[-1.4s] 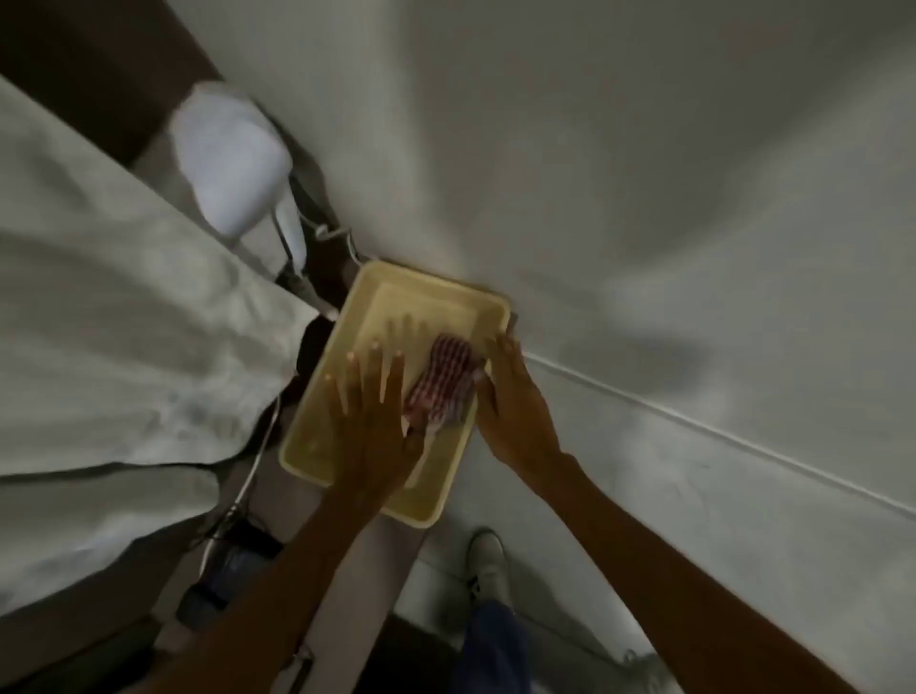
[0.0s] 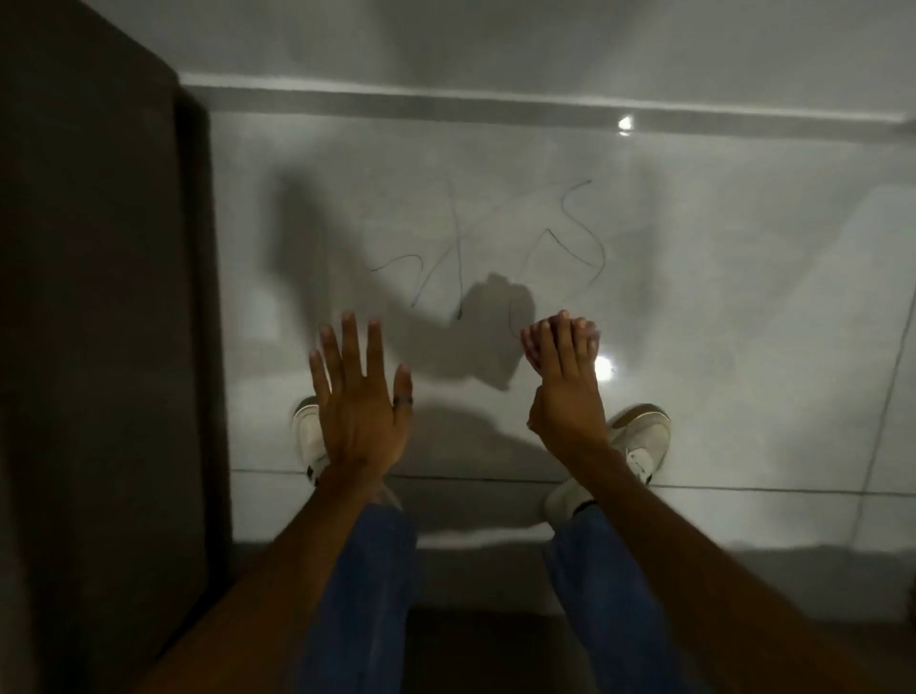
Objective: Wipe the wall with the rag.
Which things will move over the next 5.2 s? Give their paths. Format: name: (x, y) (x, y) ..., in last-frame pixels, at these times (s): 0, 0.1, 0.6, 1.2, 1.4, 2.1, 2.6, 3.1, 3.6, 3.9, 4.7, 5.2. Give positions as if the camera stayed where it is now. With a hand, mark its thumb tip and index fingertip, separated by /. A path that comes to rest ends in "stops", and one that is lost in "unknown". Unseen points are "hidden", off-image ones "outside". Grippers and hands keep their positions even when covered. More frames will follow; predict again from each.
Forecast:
red checked rag: (560, 343) (570, 337) (564, 303) (608, 258) (603, 243) (561, 224) (525, 295) (545, 281) (500, 226) (482, 239) (424, 288) (385, 247)
left hand: (403, 364)/(366, 317) (401, 347)/(366, 305) (372, 316)/(342, 287) stops
right hand: (547, 394)/(552, 319) (552, 380)/(563, 315) (544, 323)/(544, 283) (583, 245)/(612, 210) (578, 229)/(605, 193) (534, 215)/(557, 176) (501, 301)/(508, 262) (514, 285)/(527, 245) (475, 229)/(485, 186) (447, 243)/(452, 201) (403, 308)/(387, 271) (353, 265)/(342, 224)

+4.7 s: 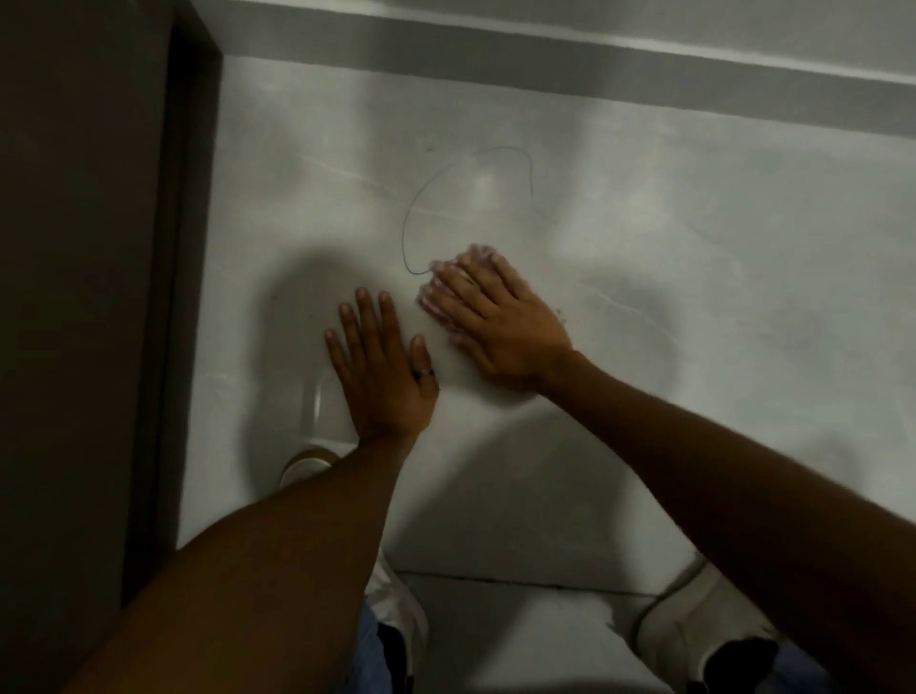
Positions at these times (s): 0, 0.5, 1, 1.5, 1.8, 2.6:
red checked rag: (479, 301) (432, 241) (478, 168) (479, 253) (488, 367) (461, 365)
left hand: (409, 337)/(372, 298) (409, 337)/(372, 300) (408, 337)/(370, 299) (406, 336)/(370, 298) (403, 339)/(371, 300) (368, 363)/(454, 462)
right hand: (451, 324)/(432, 272) (389, 258)/(379, 203) (441, 167)/(448, 117) (442, 254)/(451, 200) (460, 395)/(440, 346) (509, 345)/(431, 284)

